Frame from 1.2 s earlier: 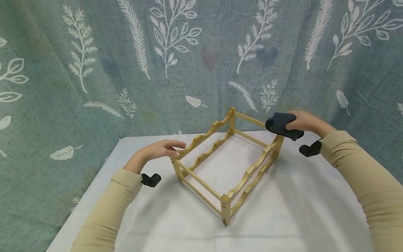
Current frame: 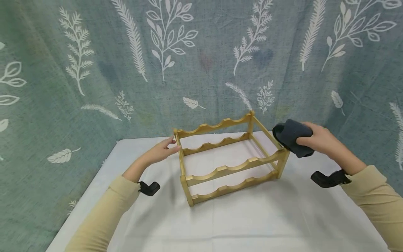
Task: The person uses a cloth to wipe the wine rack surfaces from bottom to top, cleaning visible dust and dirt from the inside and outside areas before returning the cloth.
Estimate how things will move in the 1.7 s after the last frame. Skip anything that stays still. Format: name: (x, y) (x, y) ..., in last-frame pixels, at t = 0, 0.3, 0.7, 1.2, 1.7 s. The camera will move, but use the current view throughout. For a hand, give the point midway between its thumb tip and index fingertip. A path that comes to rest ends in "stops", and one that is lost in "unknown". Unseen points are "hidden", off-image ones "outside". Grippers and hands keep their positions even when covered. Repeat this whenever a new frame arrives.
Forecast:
dark gray cloth: (292, 137) (286, 136) (286, 143) (287, 146) hidden
left hand: (170, 141) (177, 164) (175, 160) (173, 156) (156, 165)
right hand: (287, 131) (283, 131) (280, 140) (285, 143) unknown

